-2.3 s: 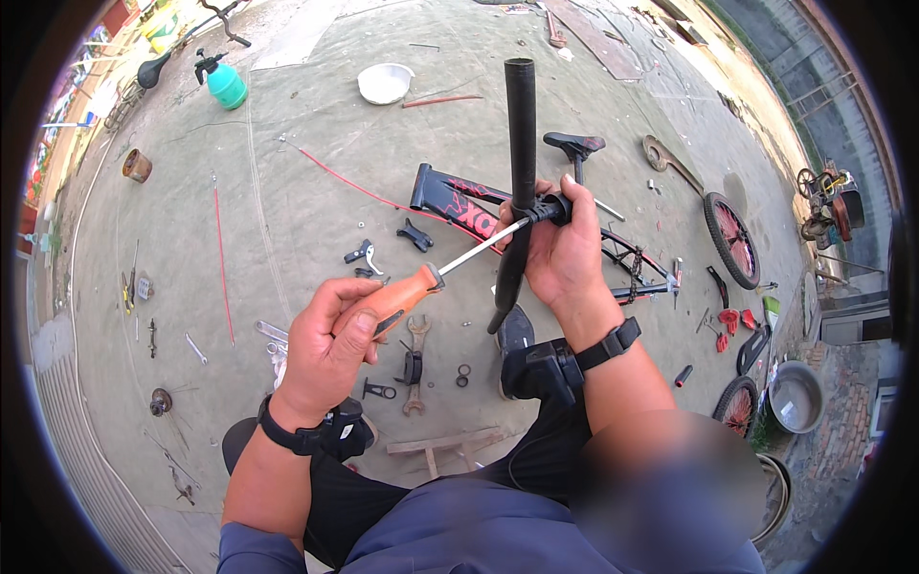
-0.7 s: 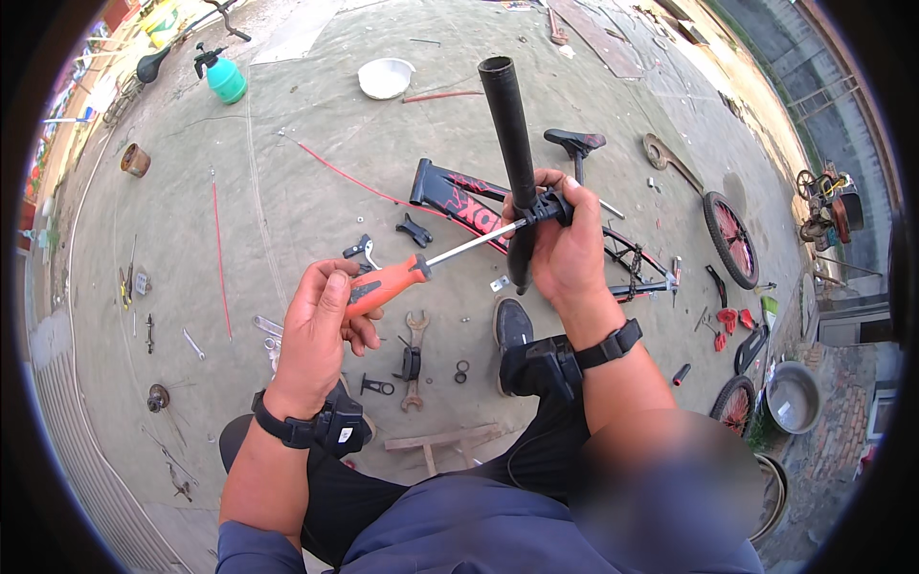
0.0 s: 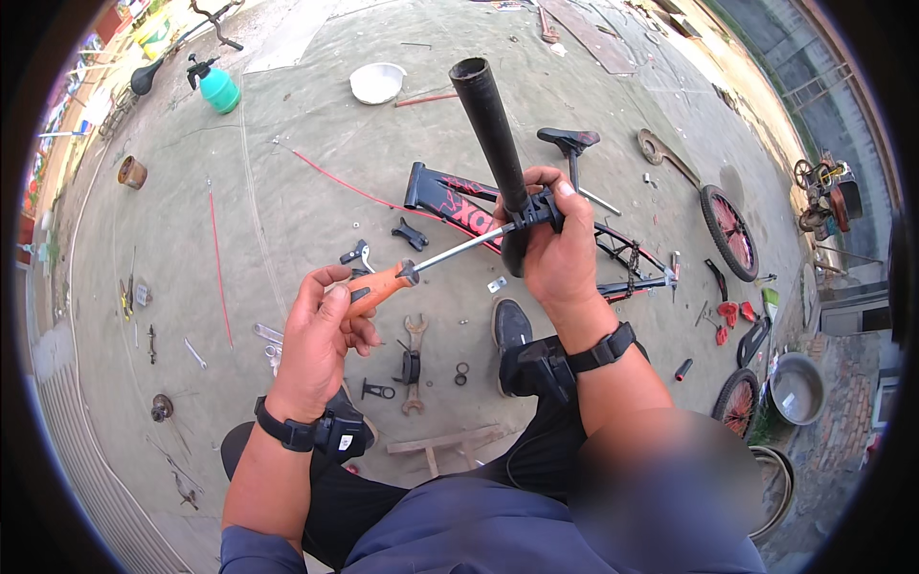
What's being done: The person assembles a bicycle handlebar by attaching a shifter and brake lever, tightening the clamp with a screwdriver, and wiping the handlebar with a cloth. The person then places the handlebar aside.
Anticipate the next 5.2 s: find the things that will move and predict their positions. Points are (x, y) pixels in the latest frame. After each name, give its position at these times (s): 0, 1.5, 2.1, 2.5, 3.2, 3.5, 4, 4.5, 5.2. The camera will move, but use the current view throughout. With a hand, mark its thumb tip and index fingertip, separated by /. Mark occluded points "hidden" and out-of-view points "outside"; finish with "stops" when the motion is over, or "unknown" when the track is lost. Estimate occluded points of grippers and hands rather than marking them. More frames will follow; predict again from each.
black handlebar: (517, 222) (516, 229) (512, 235) (511, 235) (510, 235) (510, 235) (519, 231) (450, 280) (421, 280)
orange-handled screwdriver: (406, 273) (402, 268) (400, 270) (399, 269) (398, 268) (398, 269) (371, 252) (396, 271) (400, 254)
black clamp-on shifter: (543, 210) (540, 210) (539, 211) (541, 208) (539, 211) (539, 211) (555, 202) (515, 210) (479, 206)
left hand: (347, 289)/(348, 268) (327, 287)/(335, 265) (338, 297)/(333, 262) (331, 294)/(327, 259) (318, 282)/(329, 265) (319, 284)/(330, 263) (289, 268)/(331, 269) (450, 325)/(423, 304) (436, 310)/(404, 276)
right hand: (561, 181)/(519, 176) (559, 181)/(517, 178) (556, 180)/(513, 179) (558, 177)/(513, 177) (556, 179)/(512, 180) (556, 179)/(511, 180) (573, 171)/(533, 173) (545, 170)/(474, 204) (445, 215)/(436, 188)

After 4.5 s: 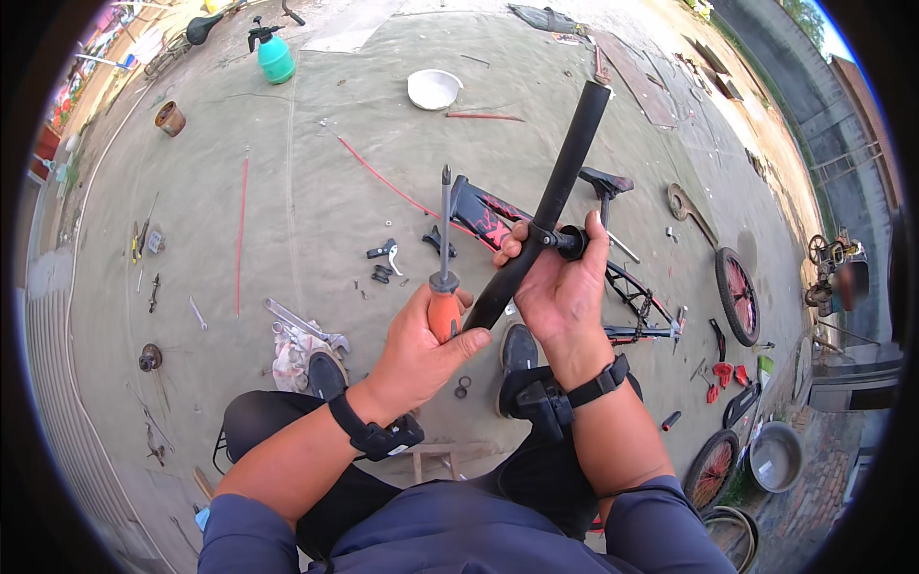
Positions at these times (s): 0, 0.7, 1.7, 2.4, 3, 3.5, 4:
black handlebar: (495, 294) (471, 288) (481, 343) (439, 306) (456, 311) (417, 307) (425, 269)
orange-handled screwdriver: (444, 276) (453, 260) (458, 329) (425, 276) (437, 271) (386, 237) (298, 203)
black clamp-on shifter: (566, 241) (532, 231) (677, 213) (706, 393) (637, 446) hidden hidden
left hand: (486, 336)/(462, 312) (477, 319)/(452, 281) (454, 377)/(451, 335) (433, 328)/(427, 290) (456, 331)/(451, 298) (414, 296)/(419, 266) (331, 234)/(335, 227)
right hand: (600, 211)/(532, 228) (512, 233)/(501, 206) (699, 212)/(672, 194) (727, 397)/(709, 381) (762, 396)/(749, 389) (445, 347)/(443, 301) (423, 333)/(428, 335)

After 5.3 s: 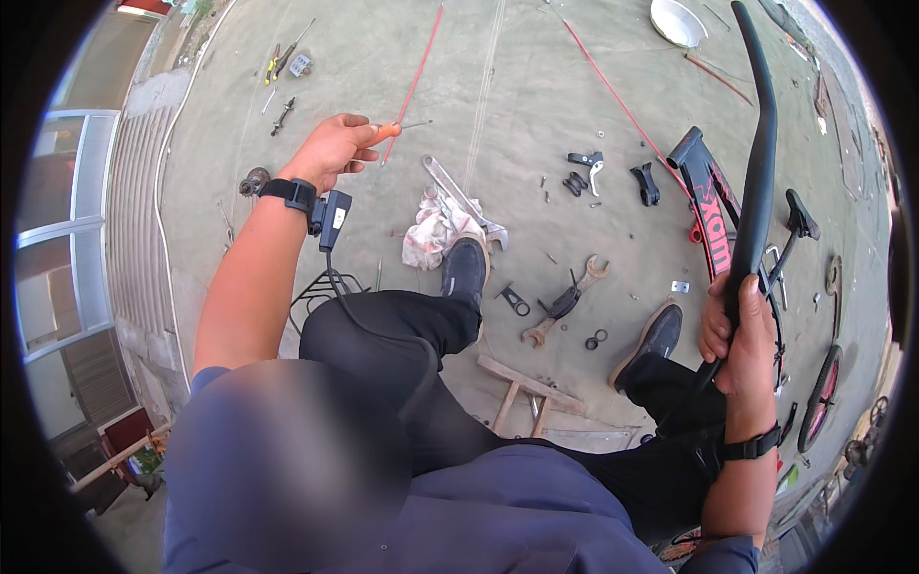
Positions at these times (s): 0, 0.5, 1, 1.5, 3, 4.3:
black handlebar: (752, 230) (718, 199) (709, 180) (730, 189) (644, 156) (585, 203)
orange-handled screwdriver: (391, 131) (393, 182) stops
stained white cloth: (435, 230) (435, 230) (441, 216) (401, 227) (743, 282) (558, 89)
left hand: (380, 125)/(368, 124) (405, 225)/(393, 228) (420, 243)/(417, 237) (362, 206)/(361, 210) (718, 224)/(720, 195) (487, 2)/outside
right hand: (754, 273)/(715, 290) (725, 260)/(694, 282) (716, 239)/(683, 263) (730, 236)/(693, 258) (626, 288)/(642, 225) (644, 302)/(667, 290)

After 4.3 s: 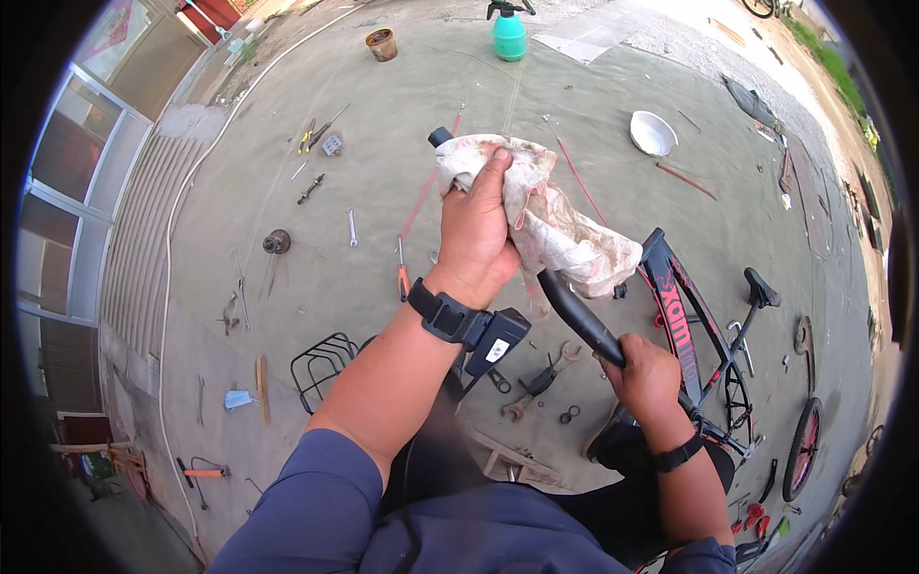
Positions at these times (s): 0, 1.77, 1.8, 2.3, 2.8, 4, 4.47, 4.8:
black handlebar: (557, 290) (578, 236) (580, 234) (594, 239) (604, 224) (567, 263) (599, 243) (573, 281)
stained white cloth: (538, 212) (603, 272) (598, 268) (632, 298) (552, 226) (601, 295) (579, 251) (558, 249)
left hand: (504, 151)/(508, 144) (624, 242)/(620, 236) (625, 237)/(623, 232) (621, 225)/(624, 224) (524, 175)/(551, 165) (622, 285)/(620, 270) (589, 264)/(601, 242) (578, 283)/(603, 270)
right hand: (603, 362)/(621, 351) (591, 329)/(596, 309) (587, 328)/(590, 306) (593, 331)/(602, 280) (630, 317)/(643, 315) (599, 345)/(610, 334) (628, 336)/(639, 314) (631, 318)/(657, 282)

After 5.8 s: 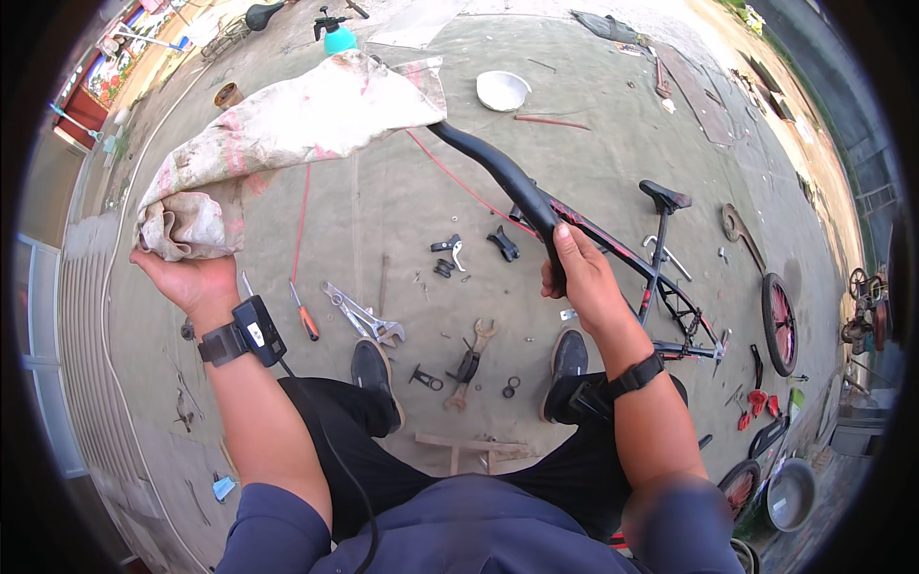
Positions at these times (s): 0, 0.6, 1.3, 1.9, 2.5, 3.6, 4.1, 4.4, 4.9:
black handlebar: (510, 175) (454, 190) (420, 248) (500, 220) (472, 272) (458, 296) (476, 230) (442, 247) (428, 268)
stained white cloth: (273, 141) (459, 256) (354, 212) (278, 229) (464, 268) (337, 215) (374, 241) (471, 271) (442, 282)
left hand: (128, 254)/(153, 198) (484, 245)/(494, 229) (308, 156)/(318, 167) (226, 191)/(250, 189) (445, 234)/(453, 234) (280, 165)/(286, 168) (348, 195)/(373, 182) (445, 231)/(450, 225) (435, 243)/(437, 242)
right hand: (556, 226)/(542, 239) (494, 284)/(511, 250) (483, 341)/(482, 327) (577, 287)/(547, 304) (504, 321)/(520, 292) (495, 337)/(511, 311) (516, 300)/(534, 276) (471, 310)/(482, 293) (454, 313)/(468, 287)

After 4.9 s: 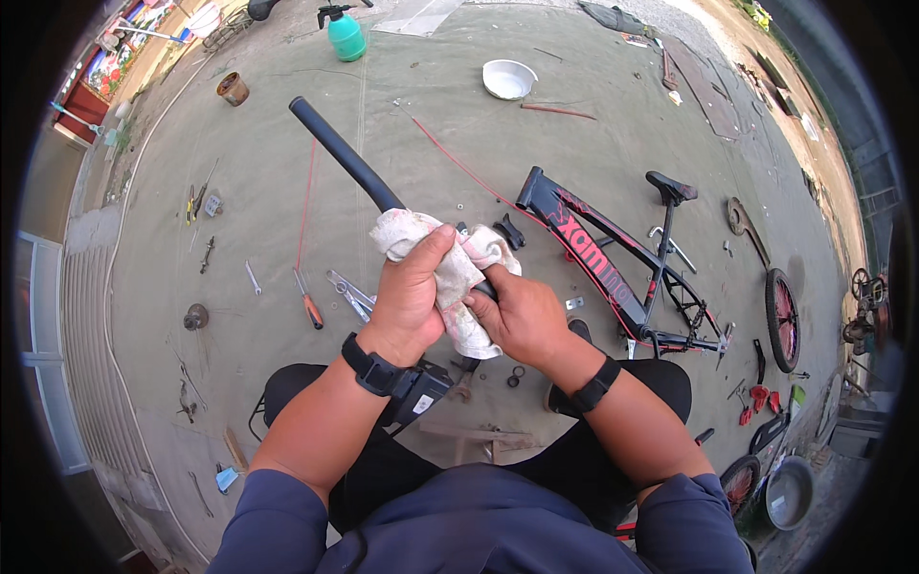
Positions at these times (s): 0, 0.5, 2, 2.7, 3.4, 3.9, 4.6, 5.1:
black handlebar: (438, 255) (428, 237) (617, 154) (422, 251) (435, 287) (882, 250) (651, 465) (658, 460)
stained white cloth: (452, 270) (408, 239) (325, 214) (417, 237) (313, 208) (340, 261) (375, 302) (400, 317)
left hand: (446, 229)/(448, 228) (442, 264)/(436, 248) (316, 186)/(321, 189) (332, 171)/(346, 182) (196, 191)/(216, 187) (263, 199)/(276, 211) (275, 214)/(287, 232) (287, 224)/(302, 245)
right hand: (464, 301)/(478, 275) (494, 304)/(497, 259) (657, 257)/(644, 277) (472, 311)/(489, 318) (524, 327)/(545, 311) (843, 288)/(829, 281) (644, 469)/(643, 470) (650, 470)/(657, 468)

